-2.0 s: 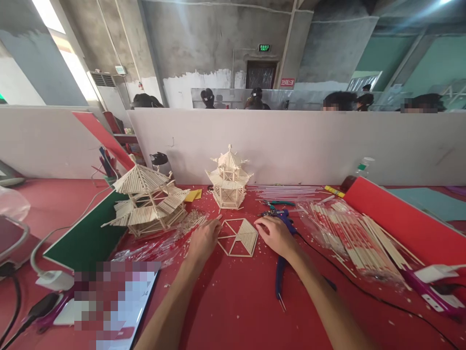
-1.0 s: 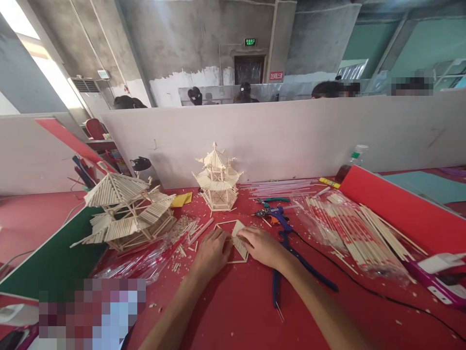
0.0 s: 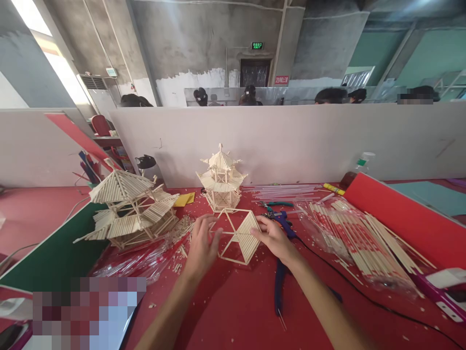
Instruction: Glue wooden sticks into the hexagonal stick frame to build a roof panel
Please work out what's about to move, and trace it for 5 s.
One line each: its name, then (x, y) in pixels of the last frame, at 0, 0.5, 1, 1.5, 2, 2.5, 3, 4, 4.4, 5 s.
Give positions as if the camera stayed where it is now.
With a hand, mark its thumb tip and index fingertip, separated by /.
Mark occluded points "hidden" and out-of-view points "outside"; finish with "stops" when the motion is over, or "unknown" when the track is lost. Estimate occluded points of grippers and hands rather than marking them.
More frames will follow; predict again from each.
hexagonal wooden stick roof frame: (237, 236) (236, 235) (240, 228) (243, 226) (240, 234) (243, 232) (243, 233) (245, 232) (243, 231) (246, 222)
left hand: (219, 229)/(220, 223) (223, 227)/(222, 227) (243, 258)/(244, 241) (217, 224)/(221, 232) (229, 239)/(229, 224) (212, 221)/(217, 223) (225, 231)/(225, 234) (223, 233)/(217, 240) unknown
right hand: (249, 229)/(246, 222) (250, 228)/(249, 220) (258, 220)/(257, 215) (260, 218)/(261, 215) (255, 224)/(257, 220) (258, 222)/(258, 218) (256, 223)/(255, 219) (257, 222)/(257, 217) (258, 222)/(258, 217) (265, 216)/(264, 215)

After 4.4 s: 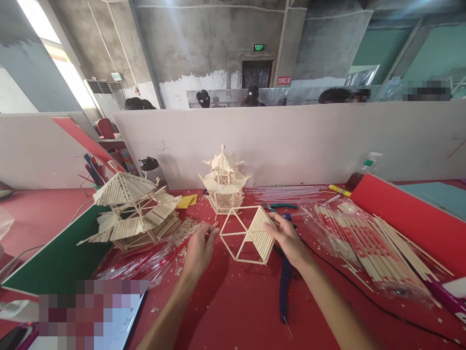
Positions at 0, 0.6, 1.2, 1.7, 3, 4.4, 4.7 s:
hexagonal wooden stick roof frame: (247, 234) (249, 225) (248, 221) (258, 219) (237, 232) stops
right hand: (261, 225)/(261, 219) (268, 219)/(268, 218) (264, 220)/(266, 218) (269, 219)/(274, 214) (250, 230)/(253, 225) (246, 235)/(250, 230) (249, 231)/(253, 229)

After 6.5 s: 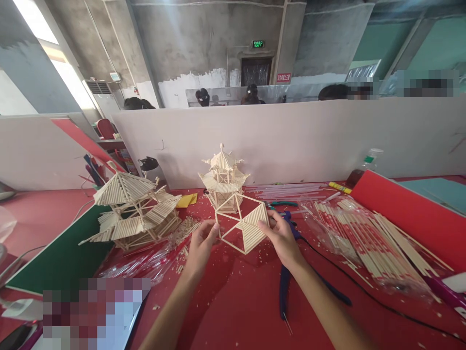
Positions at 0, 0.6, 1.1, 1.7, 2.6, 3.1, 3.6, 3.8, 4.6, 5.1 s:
hexagonal wooden stick roof frame: (242, 222) (241, 228) (245, 230) (244, 231) (239, 229) (241, 235) (240, 238) stops
left hand: (219, 224)/(222, 226) (224, 228)/(222, 234) (227, 231)/(226, 235) (228, 231)/(226, 235) (222, 226)/(220, 230) (229, 235)/(223, 240) (230, 236)/(223, 243) stops
right hand: (257, 223)/(260, 216) (255, 225)/(255, 227) (253, 229)/(255, 217) (254, 233)/(255, 215) (253, 232)/(251, 222) (251, 236)/(251, 237) (256, 233)/(254, 236) (258, 228)/(257, 232) (245, 248)/(251, 245) (246, 236)/(248, 241)

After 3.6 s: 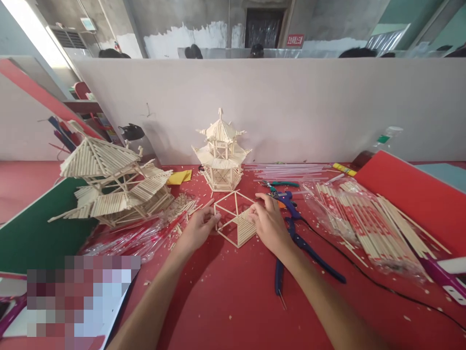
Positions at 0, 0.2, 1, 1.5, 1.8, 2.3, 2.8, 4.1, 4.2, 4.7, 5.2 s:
right hand: (254, 213)/(251, 216) (256, 208)/(255, 212) (242, 227)/(248, 225) (243, 216)/(245, 221) (244, 210)/(249, 216) (269, 204)/(269, 206) (255, 218)/(256, 216) (268, 202)/(270, 202) (262, 208)/(267, 203) (261, 207)/(264, 212) (280, 188)/(281, 197)

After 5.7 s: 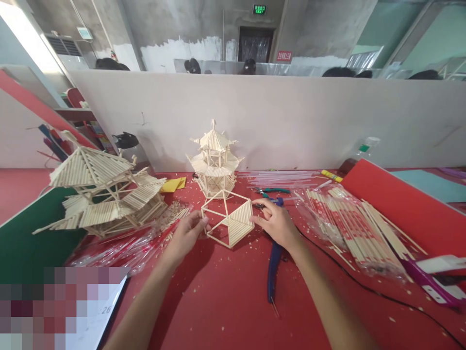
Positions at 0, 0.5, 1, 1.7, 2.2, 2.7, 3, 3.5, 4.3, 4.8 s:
hexagonal wooden stick roof frame: (227, 218) (231, 230) (230, 231) (230, 231) (230, 231) (230, 230) (230, 222) (228, 214) (230, 214) (225, 212)
left hand: (212, 218)/(207, 226) (218, 224)/(209, 233) (218, 223)/(210, 234) (218, 224)/(209, 233) (218, 224)/(210, 233) (217, 222)/(209, 232) (213, 218)/(209, 227) (208, 215)/(205, 221) (206, 213)/(206, 206) (217, 222)/(217, 221)
right hand: (251, 216)/(253, 207) (248, 225)/(249, 230) (247, 222)/(245, 226) (245, 227)/(247, 231) (247, 223)/(245, 227) (272, 202)/(270, 198) (269, 209)/(269, 212) (254, 221)/(251, 215) (242, 219)/(239, 222) (231, 228)/(228, 226)

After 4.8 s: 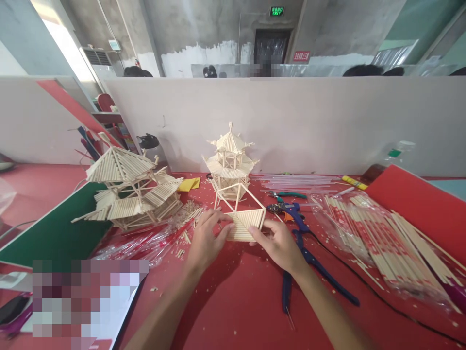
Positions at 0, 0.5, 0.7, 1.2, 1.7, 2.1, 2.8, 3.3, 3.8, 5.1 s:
hexagonal wooden stick roof frame: (240, 214) (236, 214) (235, 215) (236, 216) (243, 211) (253, 210) (244, 237) (243, 238) (242, 241) (249, 223)
left hand: (231, 223)/(231, 223) (228, 220)/(228, 223) (227, 219)/(227, 228) (212, 210)/(210, 213) (207, 207)/(208, 207) (205, 206)/(207, 219) (236, 227)/(239, 228) (237, 230)/(239, 235) (228, 223)/(230, 227) (225, 217)/(225, 219)
right hand: (246, 230)/(243, 228) (242, 234)/(239, 240) (242, 234)/(239, 240) (245, 230)/(239, 228) (258, 220)/(253, 220) (274, 211)/(268, 215) (253, 224)/(260, 235) (251, 224)/(260, 237) (251, 224)/(261, 237) (265, 213)/(266, 219)

